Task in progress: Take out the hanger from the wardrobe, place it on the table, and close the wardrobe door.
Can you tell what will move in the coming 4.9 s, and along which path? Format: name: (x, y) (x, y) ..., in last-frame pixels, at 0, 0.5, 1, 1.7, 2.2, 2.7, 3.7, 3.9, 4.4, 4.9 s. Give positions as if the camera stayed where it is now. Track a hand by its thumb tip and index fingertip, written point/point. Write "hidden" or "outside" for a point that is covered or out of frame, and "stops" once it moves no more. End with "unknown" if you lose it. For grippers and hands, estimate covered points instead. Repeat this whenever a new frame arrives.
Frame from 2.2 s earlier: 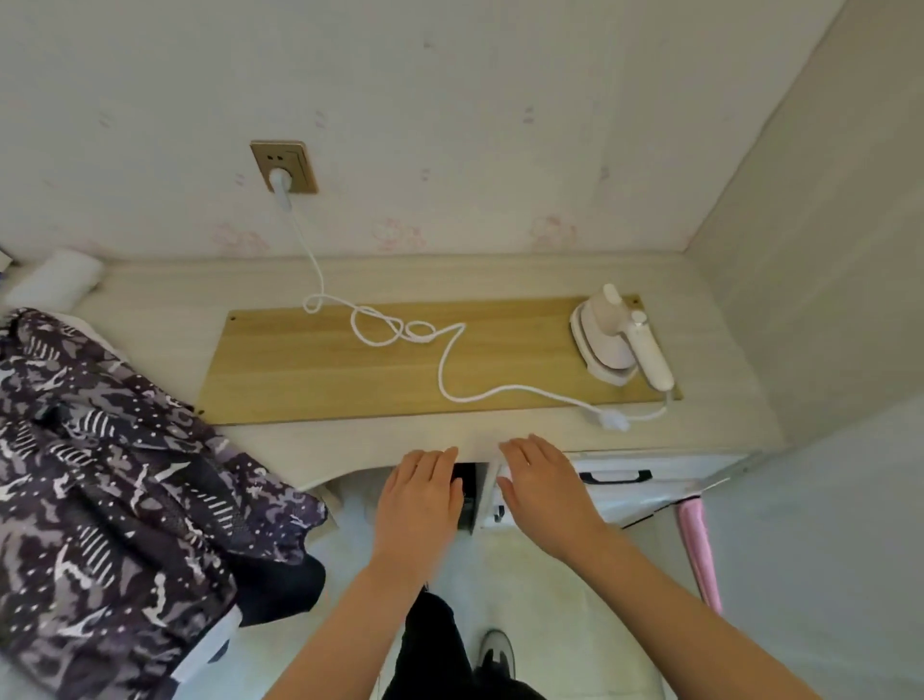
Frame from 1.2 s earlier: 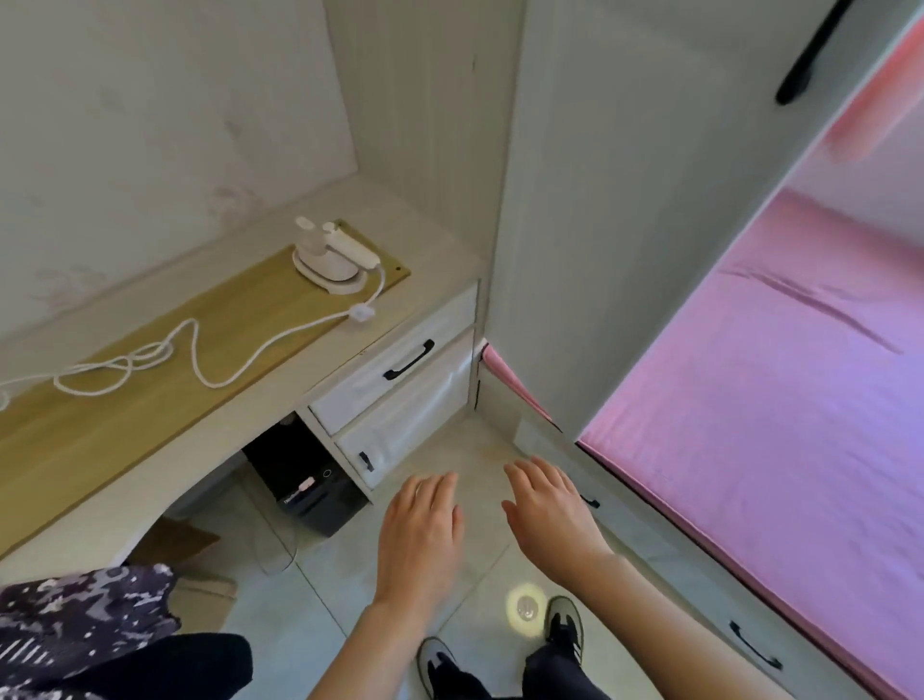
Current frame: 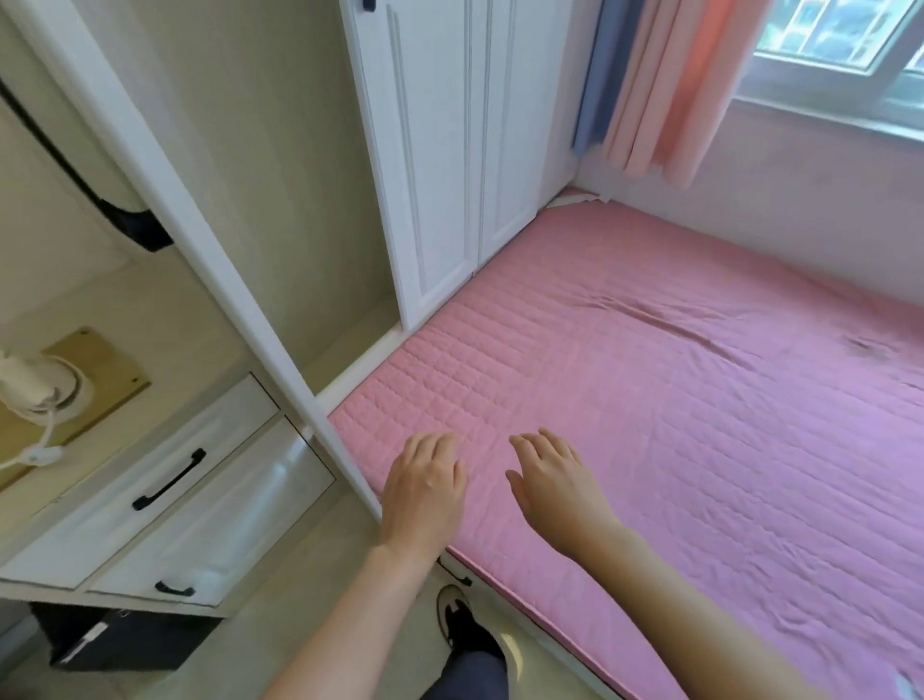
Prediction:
bunch of pink and yellow hangers: hidden outside outside outside outside outside outside outside outside (181, 36)
left hand: (457, 462)/(456, 441) (413, 320)/(407, 305) (324, 225)/(313, 212) (140, 26)/outside outside outside outside outside outside outside
right hand: (513, 482)/(521, 450) (463, 341)/(469, 320) (397, 218)/(394, 209) (250, 50)/(239, 43) outside outside outside outside outside outside/(245, 5)

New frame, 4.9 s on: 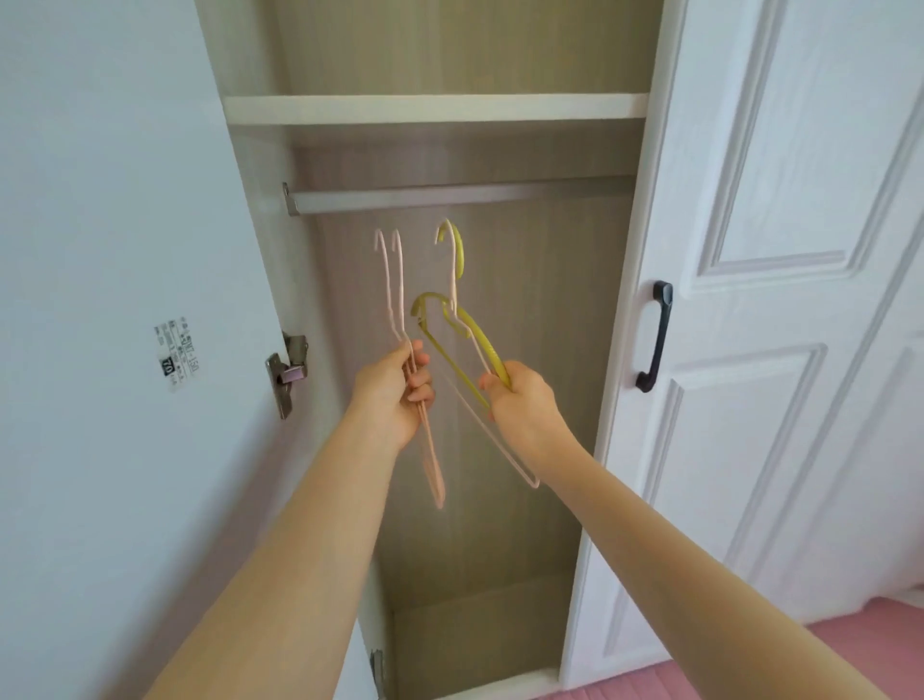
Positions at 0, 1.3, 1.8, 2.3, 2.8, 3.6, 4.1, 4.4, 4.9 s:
bunch of pink and yellow hangers: (445, 361) outside outside outside hidden hidden hidden outside outside
left hand: (413, 346)/(425, 347) outside outside outside unknown
right hand: (493, 373)/(483, 387) outside outside unknown

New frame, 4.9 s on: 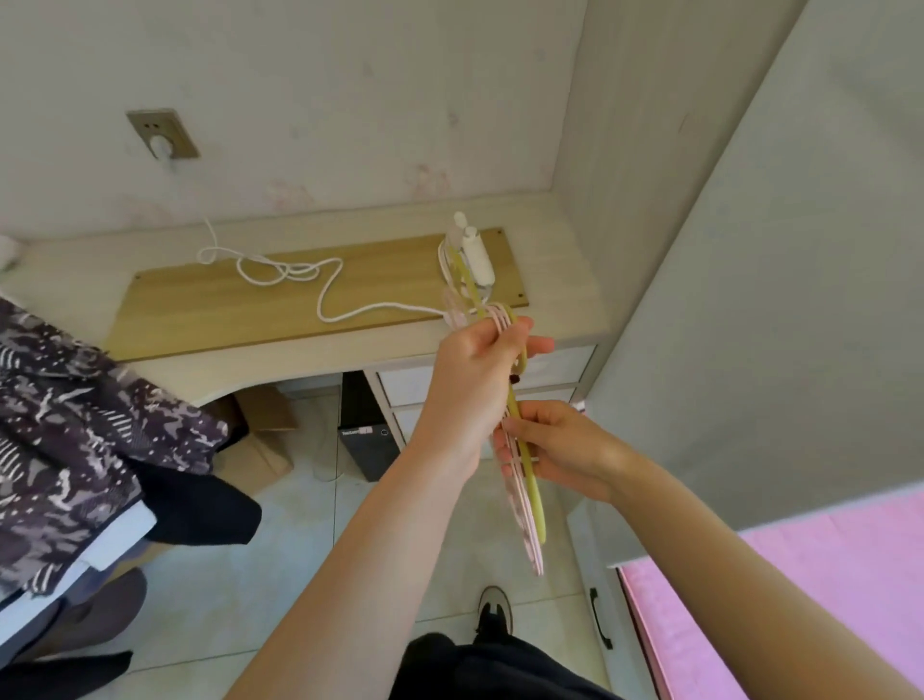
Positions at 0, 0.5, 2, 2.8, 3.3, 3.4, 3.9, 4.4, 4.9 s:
bunch of pink and yellow hangers: (505, 404) (546, 278) (564, 253) (558, 252) (556, 257) stops
left hand: (520, 319)/(550, 337) (528, 225)/(545, 237) (502, 253)/(510, 256) (500, 260)/(489, 244) (495, 287)/(503, 274) (494, 287)/(502, 277) (513, 292)/(507, 262) (512, 283)/(507, 254) (511, 282)/(524, 267)
right hand: (501, 423)/(489, 434) (547, 309)/(530, 317) (558, 277)/(556, 284) (550, 277)/(548, 287) (545, 280)/(546, 288) (545, 280)/(545, 287) (547, 309)/(546, 293) (552, 308)/(557, 287) (563, 319)/(574, 292)

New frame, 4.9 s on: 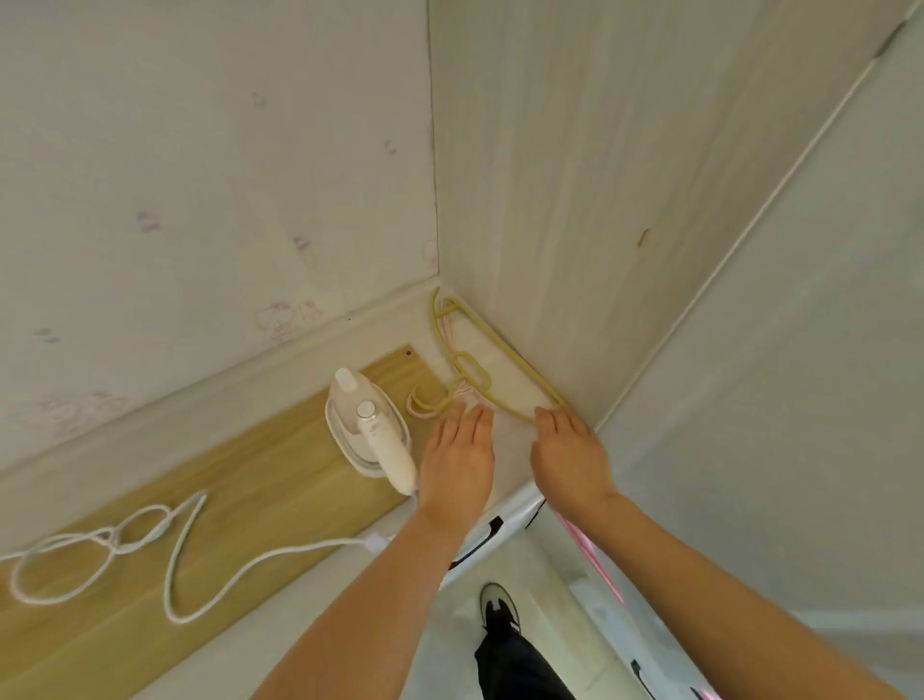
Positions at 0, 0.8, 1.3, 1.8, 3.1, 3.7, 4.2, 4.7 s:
white wardrobe door with black handle: (794, 404) (794, 404) (794, 404) outside (855, 164) (757, 139) (665, 124) (622, 109)
left hand: (475, 452)/(481, 422) (720, 556)/(743, 518) outside unknown
right hand: (548, 466)/(547, 428) (794, 644)/(821, 591) outside outside outside outside outside outside

